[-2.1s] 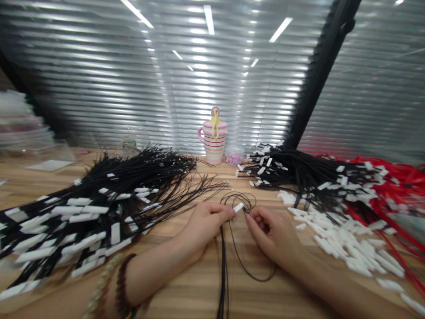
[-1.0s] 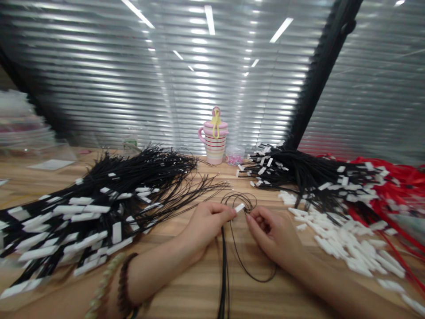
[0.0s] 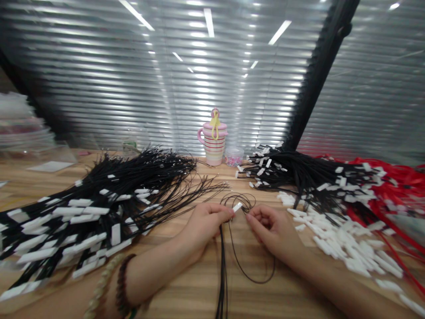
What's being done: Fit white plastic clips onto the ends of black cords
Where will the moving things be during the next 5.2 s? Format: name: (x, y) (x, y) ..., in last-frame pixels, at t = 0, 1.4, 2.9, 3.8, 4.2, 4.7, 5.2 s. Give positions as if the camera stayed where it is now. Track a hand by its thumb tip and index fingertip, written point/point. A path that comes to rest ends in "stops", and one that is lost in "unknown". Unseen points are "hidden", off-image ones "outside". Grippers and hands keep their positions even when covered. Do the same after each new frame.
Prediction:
bunch of black cords with white clips: (235, 212) (239, 220) (232, 205) (255, 243) (240, 216) (234, 210) (238, 210)
left hand: (235, 211)/(236, 219) (241, 219)/(241, 228) (234, 205)/(234, 209) (252, 243)/(249, 249) (240, 216)/(239, 223) (236, 212)/(237, 219) (239, 211)/(237, 221)
right hand: (248, 217)/(249, 223) (252, 223)/(251, 228) (254, 216)/(252, 216) (269, 189)/(250, 197) (249, 221)/(242, 201) (231, 234)/(224, 236) (229, 229)/(225, 237)

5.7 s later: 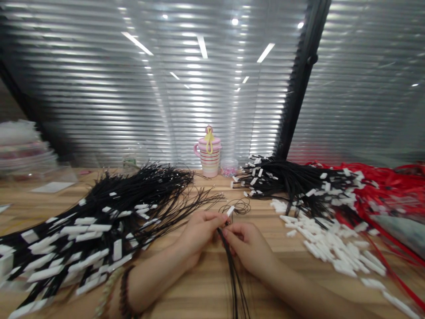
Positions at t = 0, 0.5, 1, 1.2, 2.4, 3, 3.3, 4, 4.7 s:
bunch of black cords with white clips: (228, 216) (230, 215) (229, 218) (227, 218) (230, 220) (232, 222) (234, 225) (233, 224) (227, 216)
left hand: (231, 216)/(232, 223) (231, 216)/(232, 222) (230, 216)/(230, 224) (228, 215)/(229, 223) (230, 219)/(232, 226) (232, 221)/(233, 228) (235, 224)/(238, 229) (233, 225)/(237, 228) (228, 216)/(230, 219)
right hand: (223, 230)/(226, 247) (223, 232)/(225, 245) (247, 233)/(243, 229) (279, 198)/(273, 200) (236, 228)/(232, 235) (236, 230)/(233, 238) (236, 230)/(236, 240) (236, 229)/(236, 240) (236, 226)/(236, 237)

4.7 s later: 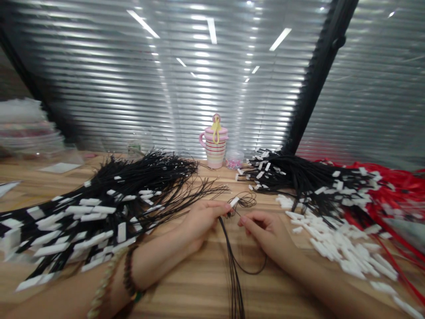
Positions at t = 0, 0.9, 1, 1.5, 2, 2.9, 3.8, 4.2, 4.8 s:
bunch of black cords with white clips: (232, 207) (247, 215) (243, 222) (235, 217) (236, 217) (230, 209) stops
left hand: (234, 208)/(235, 211) (245, 219)/(248, 223) (242, 223)/(242, 229) (233, 219)/(237, 226) (234, 219)/(236, 227) (232, 207)/(231, 214) stops
right hand: (242, 218)/(240, 228) (246, 186)/(235, 193) (242, 175)/(230, 187) (228, 229)/(225, 240) (229, 232)/(228, 242) (288, 171)/(283, 175) (292, 232)/(284, 245) (354, 167)/(341, 175) (241, 215)/(238, 222)

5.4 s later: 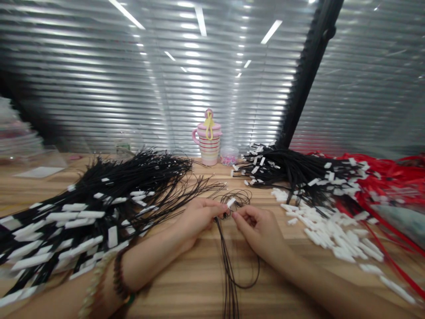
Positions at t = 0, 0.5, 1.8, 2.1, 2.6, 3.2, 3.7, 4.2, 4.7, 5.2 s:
bunch of black cords with white clips: (229, 208) (230, 209) (226, 201) (216, 188) (233, 189) (238, 221) (233, 212) stops
left hand: (230, 206)/(230, 212) (231, 208)/(231, 213) (229, 203)/(231, 207) (218, 188)/(219, 191) (232, 192)/(236, 196) (237, 220)/(234, 231) (236, 213)/(237, 222) stops
right hand: (235, 215)/(233, 222) (235, 215)/(233, 222) (235, 211)/(239, 222) (235, 211)/(239, 221) (247, 201)/(241, 206) (249, 202)/(247, 190) (224, 227)/(226, 242) (227, 226)/(223, 234) (226, 227)/(228, 241) (226, 227)/(227, 241)

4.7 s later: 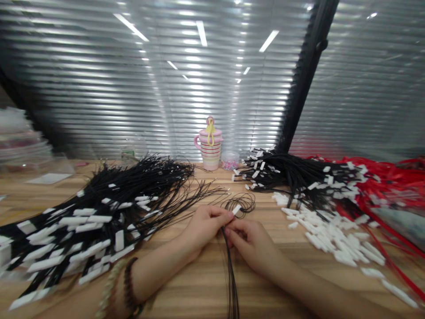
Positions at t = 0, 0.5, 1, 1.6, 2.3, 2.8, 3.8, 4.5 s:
left hand: (236, 215)/(237, 224) (236, 215)/(238, 224) (237, 215)/(238, 223) (236, 214)/(238, 225) (237, 215)/(237, 225) (236, 215)/(238, 224) (236, 214)/(237, 223) (229, 205)/(232, 212)
right hand: (228, 231)/(230, 245) (228, 231)/(229, 244) (229, 232)/(229, 241) (229, 229)/(231, 243) (228, 231)/(230, 244) (228, 234)/(227, 242) (233, 246)/(230, 242) (230, 224)/(232, 229)

